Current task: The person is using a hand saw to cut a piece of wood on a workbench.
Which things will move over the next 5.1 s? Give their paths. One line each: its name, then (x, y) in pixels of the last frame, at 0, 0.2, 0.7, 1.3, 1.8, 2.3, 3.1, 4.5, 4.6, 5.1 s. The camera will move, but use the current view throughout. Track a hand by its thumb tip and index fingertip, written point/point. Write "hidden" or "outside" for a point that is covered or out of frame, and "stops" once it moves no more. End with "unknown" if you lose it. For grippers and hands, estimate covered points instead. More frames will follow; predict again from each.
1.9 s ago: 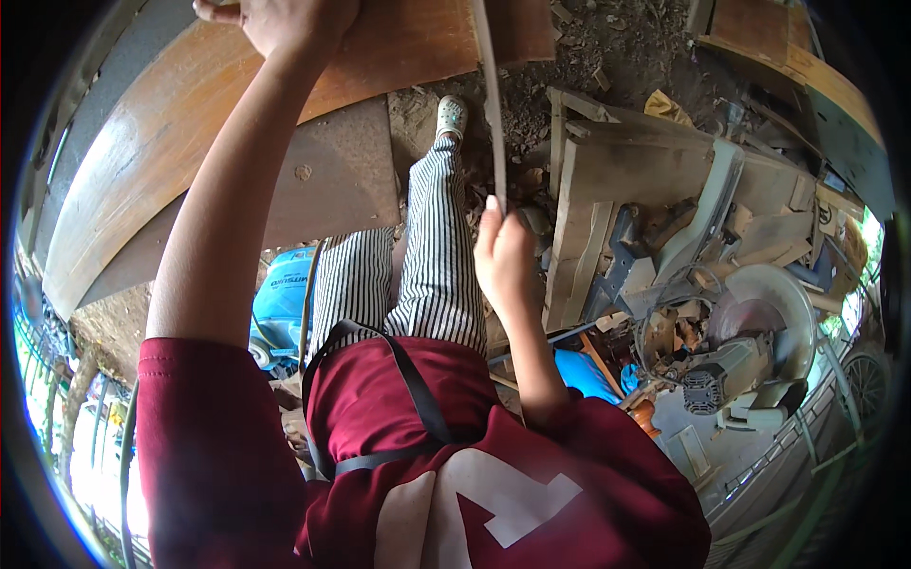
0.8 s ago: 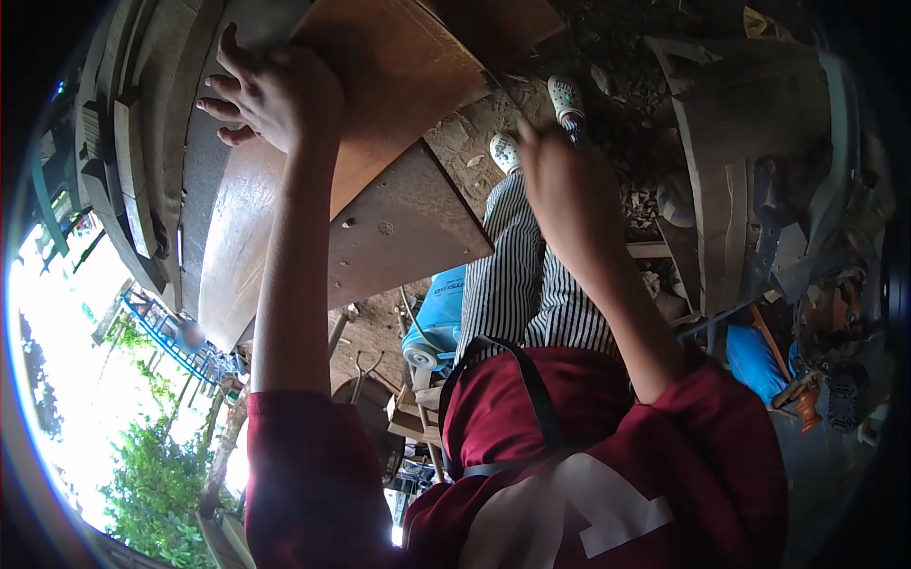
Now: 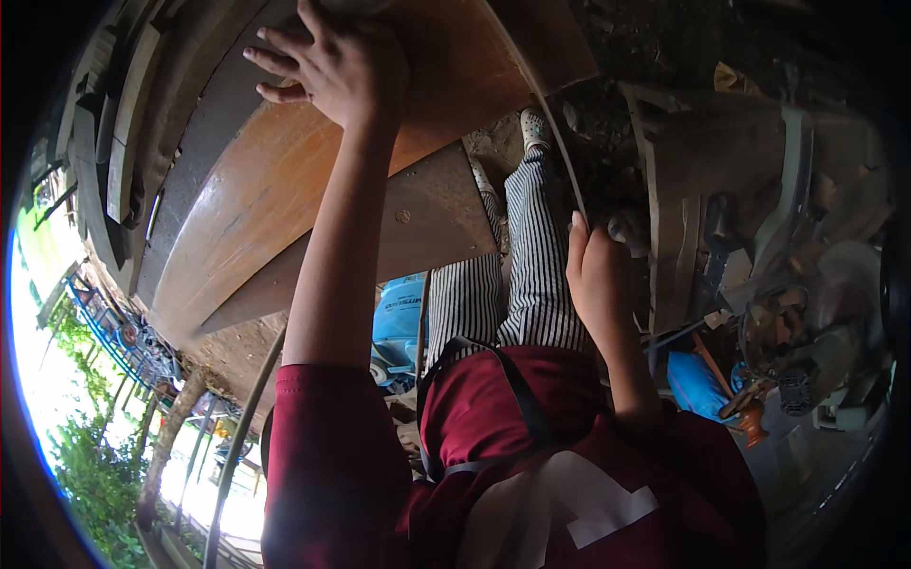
hand saw: (558, 142) (548, 63) (567, 64) (574, 54) (559, 46) (540, 39) (556, 55) (537, 49) stops
left hand: (355, 10)/outside (361, 11)/outside (350, 9)/outside (362, 8)/outside (358, 9)/outside (353, 18)/outside (341, 13)/outside (329, 13)/outside stops
right hand: (573, 206)/(583, 232) (560, 131)/(573, 169) (577, 121)/(598, 161) (617, 112)/(636, 167) (610, 106)/(630, 160) (584, 100)/(603, 162) (566, 129)/(576, 169) (549, 111)/(568, 157) (553, 125)/(571, 167) (549, 118)/(569, 160)

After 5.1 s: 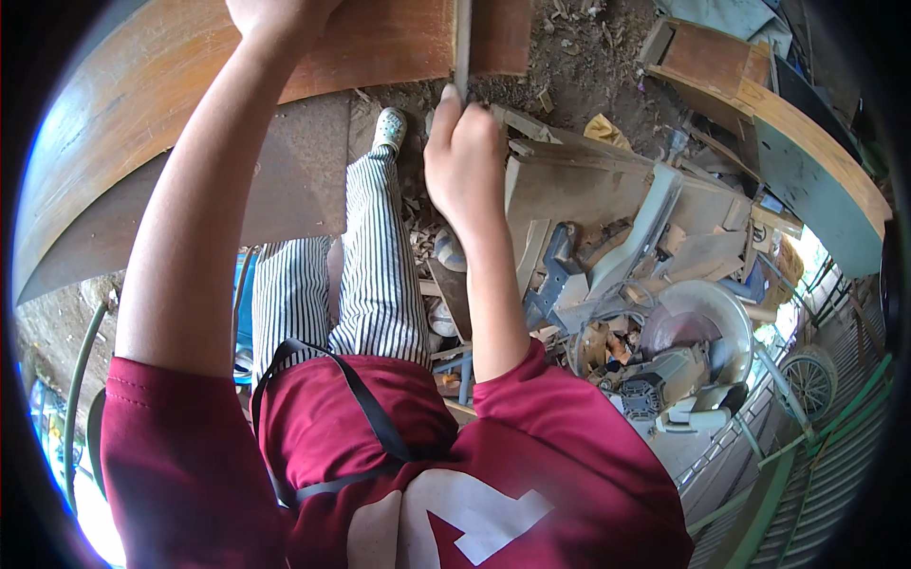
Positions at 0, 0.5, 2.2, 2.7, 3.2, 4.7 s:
hand saw: (463, 43) (467, 38) (448, 106) (442, 89) (441, 78) (431, 50)
right hand: (441, 105)/(442, 154) (450, 89)/(442, 135) (430, 170)/(432, 200) (423, 141)/(421, 183) (411, 128)/(406, 142) (408, 112)/(403, 109)

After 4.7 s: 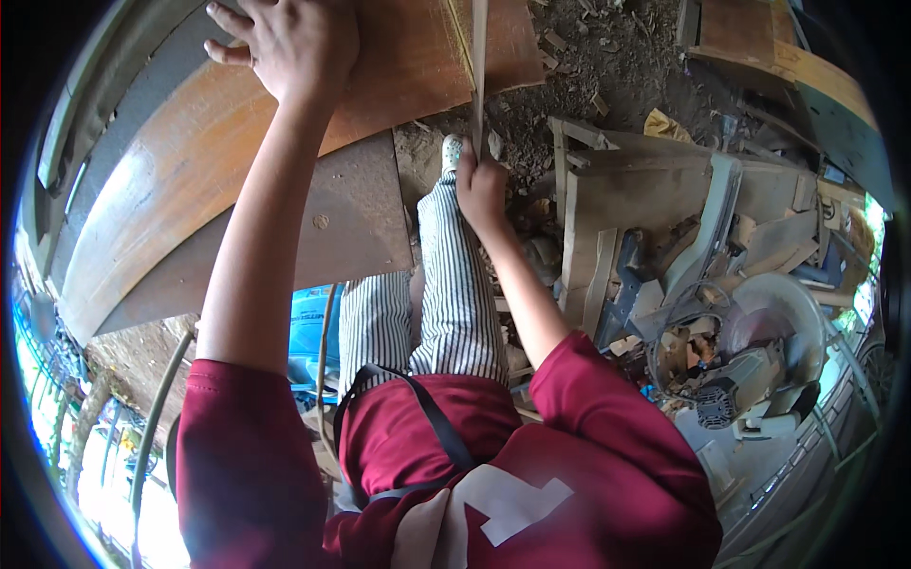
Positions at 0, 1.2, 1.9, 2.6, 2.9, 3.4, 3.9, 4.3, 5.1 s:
hand saw: (478, 83) (419, 107) (381, 65) (446, 118) (495, 159) (551, 149) (569, 125) (592, 158) (635, 163)
long thin wooden board: (214, 128) (214, 128) (214, 128) (214, 128) (214, 128) (214, 128) (214, 128) (220, 95) (210, 94)
left hand: outside outside outside outside outside outside (448, 85)/(413, 16) (438, 74)/(432, 29) (453, 37)/outside
right hand: (470, 144)/(466, 141) (441, 129)/(442, 126) (439, 114)/(442, 105) (461, 156)/(466, 154) (484, 211)/(486, 220) (487, 193)/(475, 208) (507, 175)/(498, 201) (539, 210)/(524, 237) (560, 222)/(543, 251)

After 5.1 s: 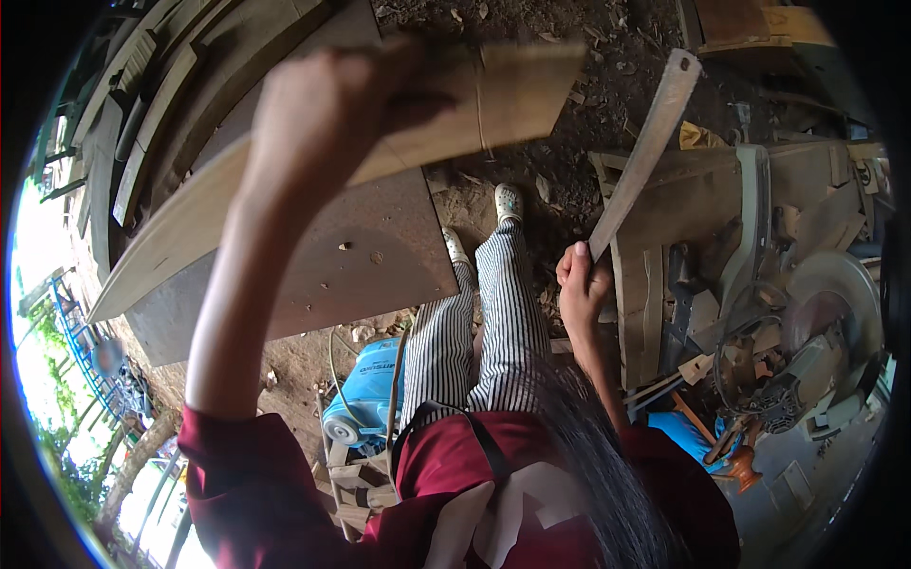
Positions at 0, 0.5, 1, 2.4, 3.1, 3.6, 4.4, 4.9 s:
hand saw: (636, 171) (612, 144) (592, 156) (577, 264) (580, 181) (559, 140) (537, 147) (500, 140)
long thin wooden board: (263, 164) (273, 162) (270, 208) (347, 262) (300, 249) (284, 193) (282, 182) (277, 188)
left hand: (427, 98)/(399, 66) (436, 110)/(405, 72) (456, 162)/(407, 151) (455, 279)/(449, 277) (450, 228)/(425, 214) (420, 134)/(395, 92) (405, 73)/(393, 38) (367, 80)/(365, 53)
right hand: (579, 242)/(570, 273) (552, 235)/(541, 262) (551, 246)/(532, 263) (543, 317)/(529, 331) (549, 288)/(537, 299) (536, 206)/(536, 226) (534, 224)/(523, 240) (506, 224)/(499, 238)

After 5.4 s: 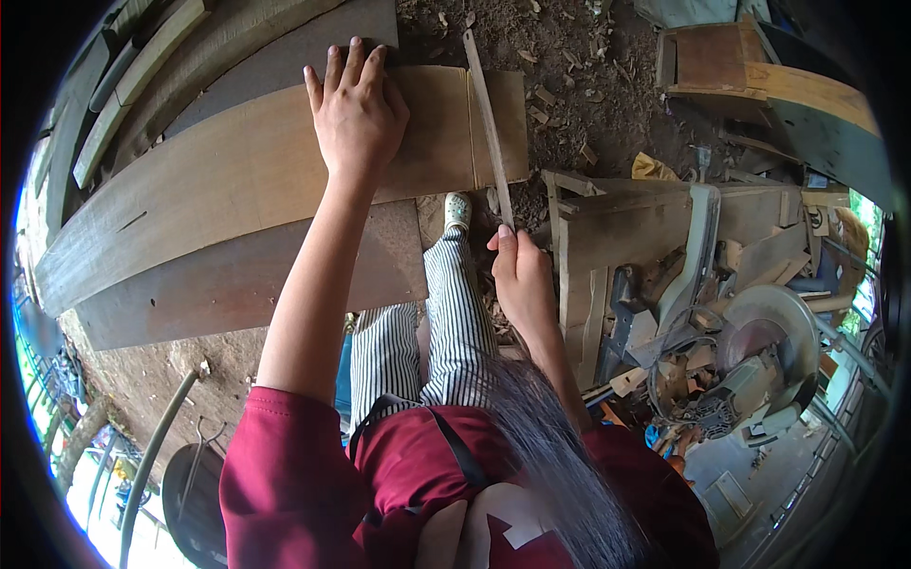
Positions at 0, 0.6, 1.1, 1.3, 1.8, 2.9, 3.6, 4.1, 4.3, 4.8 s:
hand saw: (494, 149) (500, 144) (511, 145) (519, 142) (554, 126) (488, 154) (478, 149) (486, 171) stops
right hand: (504, 229)/(496, 248) (511, 225)/(503, 248) (533, 221)/(523, 252) (547, 212)/(538, 250) (603, 176)/(603, 213) (484, 224)/(483, 248) (475, 208)/(475, 233) (481, 243)/(476, 268) (477, 241)/(473, 262) (473, 229)/(470, 249)

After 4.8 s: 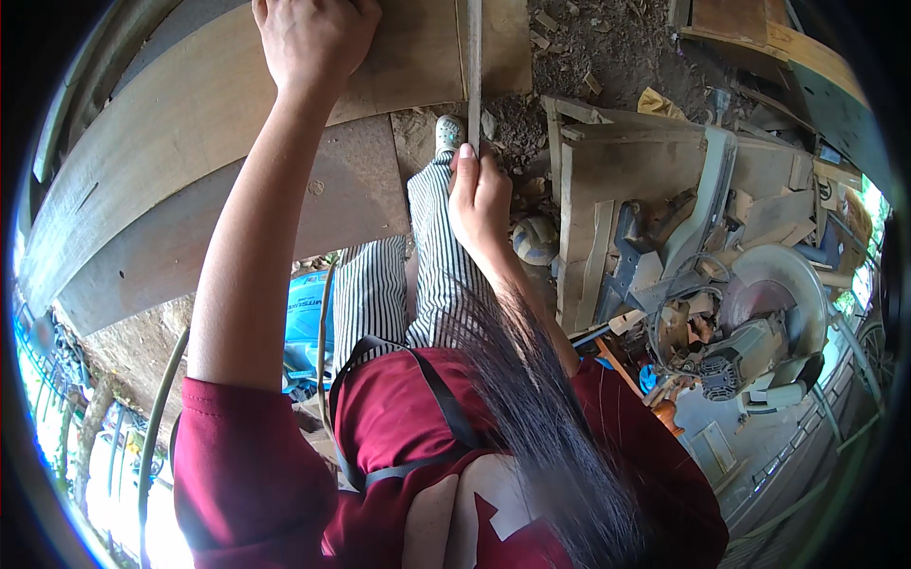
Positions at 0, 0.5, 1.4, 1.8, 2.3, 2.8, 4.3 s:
hand saw: (474, 83) (477, 82) (466, 68) (463, 107) (460, 66) (484, 47) outside
long thin wooden board: (214, 97) (214, 97) (222, 79) (218, 75) (218, 75) (218, 75) (166, 84)
right hand: (462, 150)/(460, 174) (460, 148)/(457, 163) (459, 149)/(454, 167) (460, 178)/(456, 188) (448, 147)/(445, 155) (460, 109)/(458, 114) outside/(512, 2)

